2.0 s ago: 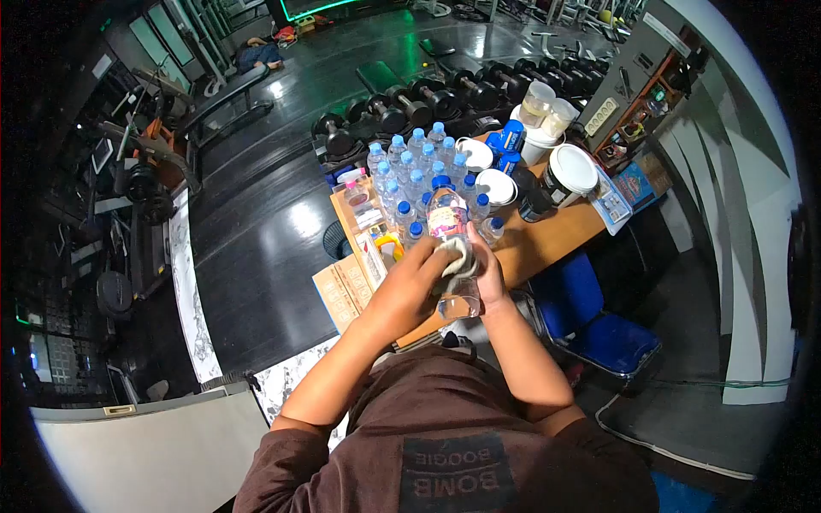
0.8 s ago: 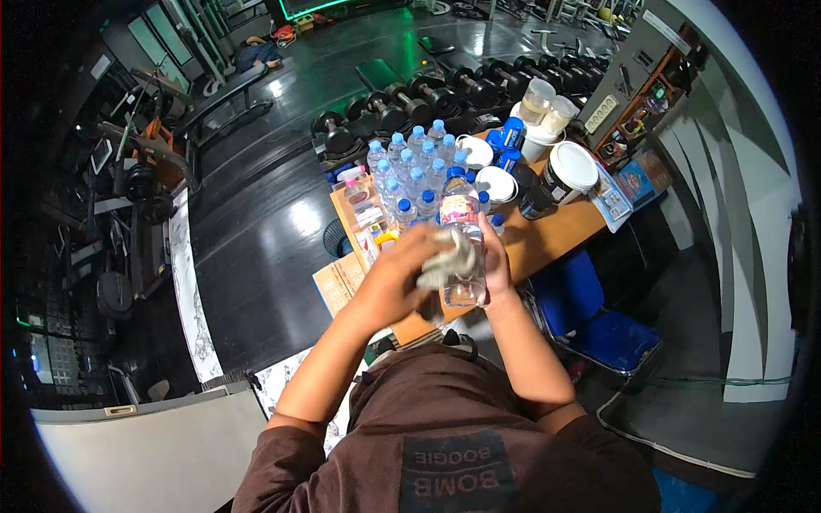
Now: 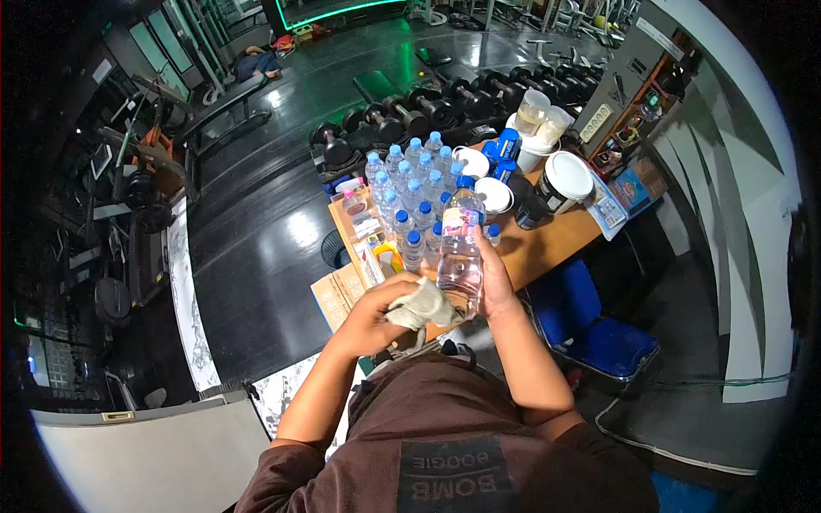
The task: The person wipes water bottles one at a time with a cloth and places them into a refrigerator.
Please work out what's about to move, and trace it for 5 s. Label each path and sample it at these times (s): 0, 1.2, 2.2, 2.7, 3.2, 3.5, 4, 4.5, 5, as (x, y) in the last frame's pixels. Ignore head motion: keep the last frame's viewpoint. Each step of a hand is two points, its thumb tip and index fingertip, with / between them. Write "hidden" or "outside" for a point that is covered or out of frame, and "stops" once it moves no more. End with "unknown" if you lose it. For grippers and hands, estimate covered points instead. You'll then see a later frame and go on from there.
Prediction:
clear water bottle with blue cap: (460, 250) (443, 265) (448, 249) (436, 262) (451, 247) (439, 262) (451, 249) (449, 247) (441, 262)
beige cloth: (423, 308) (448, 235) (456, 270) (426, 180) (452, 281) (432, 204) (454, 281) (452, 267) (434, 238)
left hand: (413, 322)/(428, 291) (430, 254)/(445, 224) (434, 286)/(462, 263) (410, 205)/(432, 168) (433, 302)/(459, 275) (417, 230)/(435, 194) (428, 302)/(458, 274) (432, 282)/(455, 257) (420, 259)/(439, 226)
right hand: (481, 220)/(446, 232) (460, 240)/(439, 227) (473, 230)/(444, 239) (457, 239)/(427, 239) (480, 227)/(456, 220) (460, 237)/(430, 234) (477, 228)/(448, 228) (474, 231)/(440, 235) (463, 236)/(439, 231)

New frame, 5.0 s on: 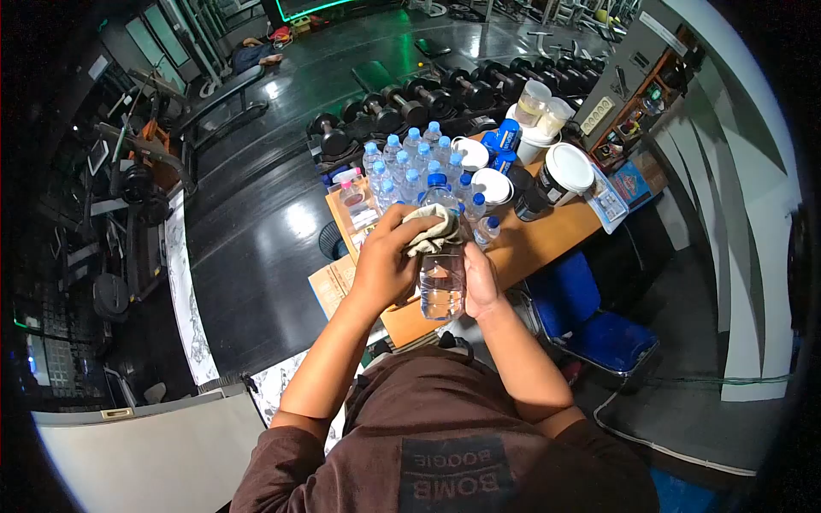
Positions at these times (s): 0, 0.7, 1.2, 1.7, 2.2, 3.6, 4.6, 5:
clear water bottle with blue cap: (440, 254) (437, 250) (453, 242) (446, 239) (452, 245) (432, 257) (447, 236) (442, 247)
beige cloth: (432, 230) (431, 237) (444, 304) (444, 262) (413, 255) (421, 196) (448, 257) (429, 216)
left hand: (418, 251)/(438, 218) (408, 257)/(437, 227) (415, 319)/(456, 297) (416, 280)/(446, 253) (404, 263)/(419, 234) (407, 216)/(426, 188) (421, 278)/(451, 251) (405, 239)/(435, 207)
right hand: (462, 228)/(438, 223) (463, 224)/(437, 213) (474, 221)/(455, 211) (469, 223)/(451, 212) (470, 220)/(435, 230) (449, 228)/(424, 227) (468, 218)/(437, 218) (466, 218)/(438, 216)

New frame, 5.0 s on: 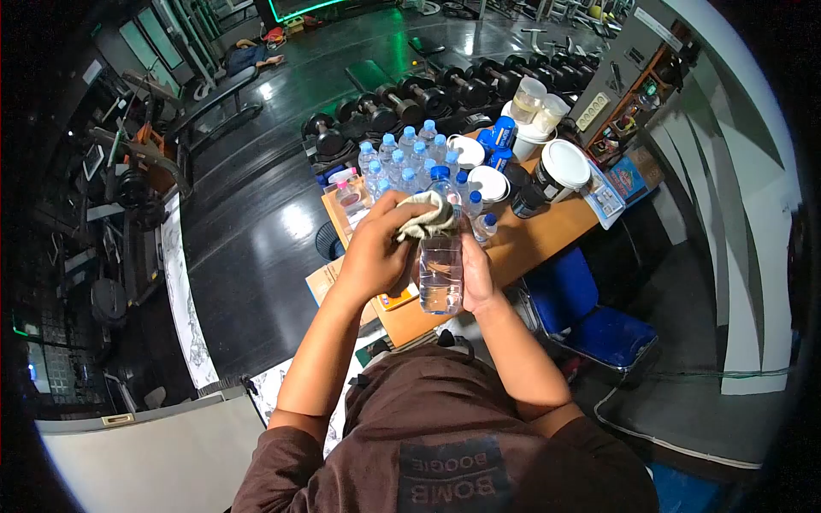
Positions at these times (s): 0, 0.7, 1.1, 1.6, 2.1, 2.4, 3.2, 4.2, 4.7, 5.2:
beige cloth: (427, 215) (430, 273) (400, 168) (421, 178) (431, 231) (415, 170) (417, 180) (435, 201) (453, 269) (459, 245)
left hand: (403, 239)/(432, 206) (406, 286)/(440, 258) (400, 175)/(401, 153) (415, 193)/(423, 170) (424, 254)/(437, 221) (405, 195)/(414, 163) (404, 197)/(419, 168) (417, 220)/(440, 190) (430, 292)/(458, 265) (434, 269)/(459, 239)
right hand: (464, 217)/(435, 215) (469, 217)/(444, 212) (458, 224)/(442, 199) (461, 231)/(449, 200) (465, 236)/(453, 201) (460, 237)/(450, 204) (453, 236)/(440, 206) (460, 230)/(447, 202) (476, 220)/(468, 190) (476, 233)/(467, 196)

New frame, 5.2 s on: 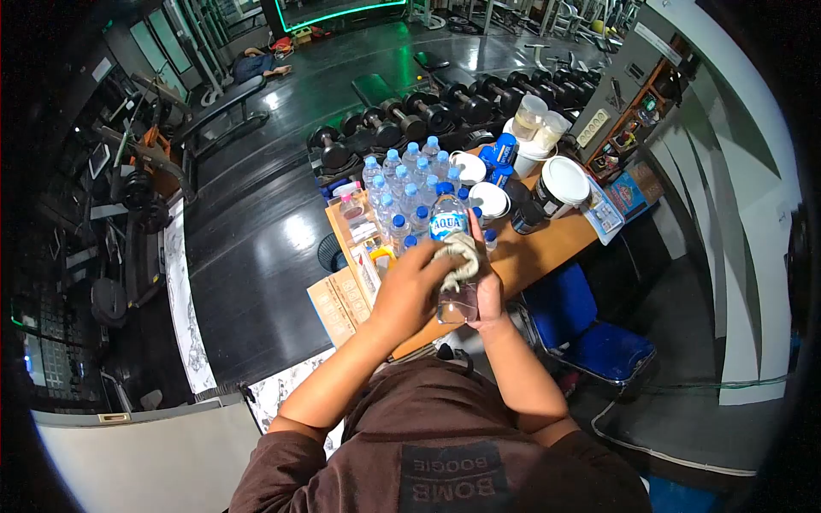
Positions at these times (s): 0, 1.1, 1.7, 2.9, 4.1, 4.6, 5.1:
beige cloth: (458, 259) (415, 215) (442, 202) (456, 274) (440, 237) (467, 297) (453, 239)
left hand: (434, 282)/(459, 254) (396, 240)/(419, 204) (423, 224)/(447, 194) (438, 293)/(459, 267) (420, 262)/(448, 226) (436, 316)/(471, 292) (431, 262)/(461, 231)
right hand: (475, 248)/(467, 212) (466, 254)/(454, 227) (461, 253)/(460, 219) (481, 238)/(476, 204) (477, 240)/(472, 208) (477, 237)/(477, 203) (469, 246)/(461, 217)

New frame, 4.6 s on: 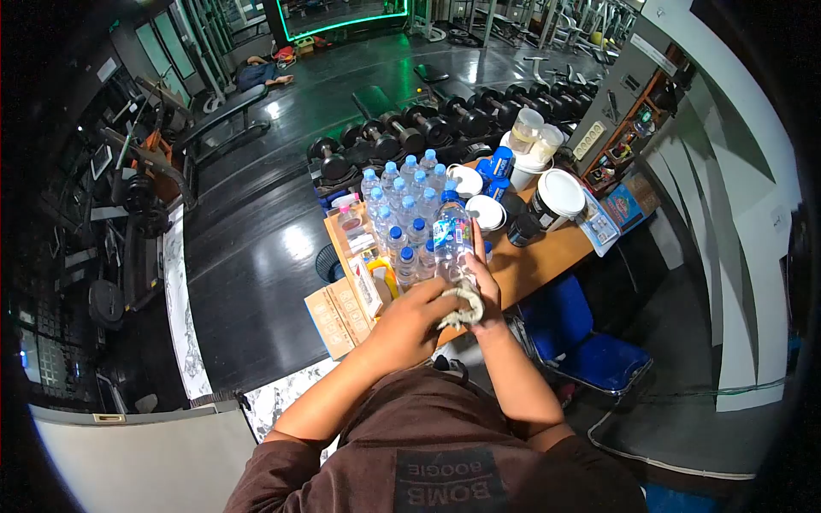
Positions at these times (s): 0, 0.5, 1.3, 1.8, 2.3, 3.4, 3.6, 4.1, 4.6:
clear water bottle with blue cap: (453, 254) (446, 269) (458, 254) (464, 247) (462, 245) (479, 239) (487, 237) (471, 278) (437, 406)
beige cloth: (460, 307) (447, 249) (437, 260) (453, 291) (458, 290) (427, 274) (415, 267) (377, 278) (362, 365)
left hand: (430, 324)/(464, 302) (426, 272)/(454, 242) (420, 287)/(443, 258) (423, 315)/(454, 295) (436, 316)/(457, 295) (422, 283)/(421, 256) (411, 266)/(402, 245) (368, 266)/(375, 248) (360, 349)/(380, 339)
right hand: (471, 248)/(471, 215) (463, 257)/(456, 229) (471, 229)/(440, 226) (478, 225)/(456, 228) (478, 226)/(454, 226) (489, 228)/(501, 207) (489, 235)/(514, 204) (462, 283)/(484, 264) (426, 406)/(459, 395)

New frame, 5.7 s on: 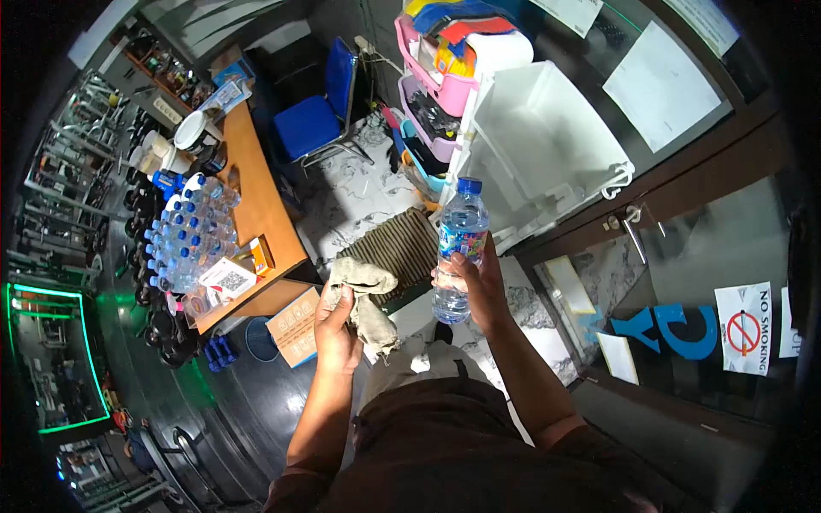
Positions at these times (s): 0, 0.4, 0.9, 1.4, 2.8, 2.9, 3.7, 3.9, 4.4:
clear water bottle with blue cap: (460, 248) (421, 236) (420, 243) (443, 251) hidden hidden hidden hidden hidden
beige cloth: (363, 298) (342, 272) (382, 268) (406, 288) (400, 286) (398, 285) (331, 265) (314, 267) (277, 295)
left hand: (347, 284)/(356, 267) (328, 262)/(336, 251) (373, 262)/(376, 259) (398, 283)/(400, 282) (393, 282)/(395, 281) (389, 280)/(392, 280) (317, 258)/(322, 250) (295, 261)/(300, 250) (252, 296)/(260, 283)
right hand: (453, 252)/(461, 227) (411, 239)/(427, 219) (411, 248)/(425, 235) (436, 256)/(448, 244) (470, 244)/(486, 243) (460, 246)/(472, 242) (367, 236)/(365, 223) (359, 227)/(356, 214) (336, 217)/(330, 211)

